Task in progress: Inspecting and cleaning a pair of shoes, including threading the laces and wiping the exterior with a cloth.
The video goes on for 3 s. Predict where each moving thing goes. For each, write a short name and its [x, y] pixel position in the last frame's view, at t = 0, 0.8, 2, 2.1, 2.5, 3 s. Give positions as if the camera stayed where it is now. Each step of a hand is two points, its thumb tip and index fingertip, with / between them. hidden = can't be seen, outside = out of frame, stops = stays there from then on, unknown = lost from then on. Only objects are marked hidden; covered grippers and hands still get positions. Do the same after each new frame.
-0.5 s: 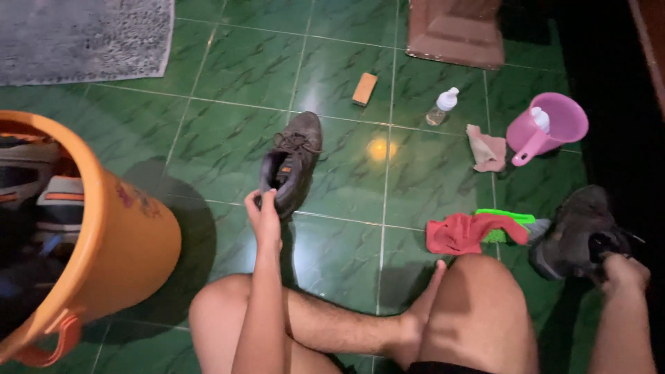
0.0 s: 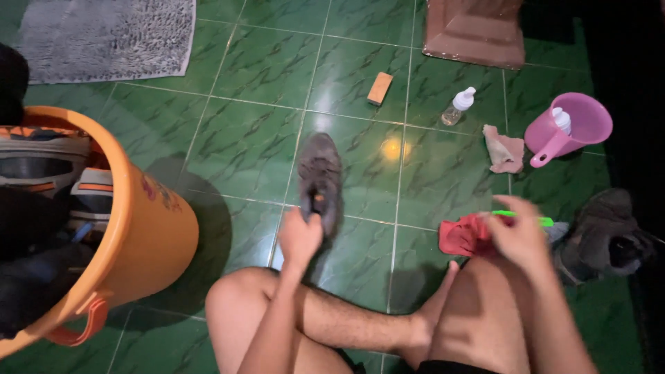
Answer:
gray lace-up sneaker: [319, 185] [354, 222] [357, 223] stops
left hand: [315, 218]/[303, 215] [336, 227]/[339, 209] [348, 206]/[347, 200] [348, 207]/[345, 203] [359, 214]/[350, 203] [359, 217]/[348, 204]
right hand: [483, 219]/[492, 200] [359, 229]/[357, 205] [362, 210]/[364, 190] [365, 212]/[366, 195] [371, 204]/[367, 199] [391, 192]/[389, 185]

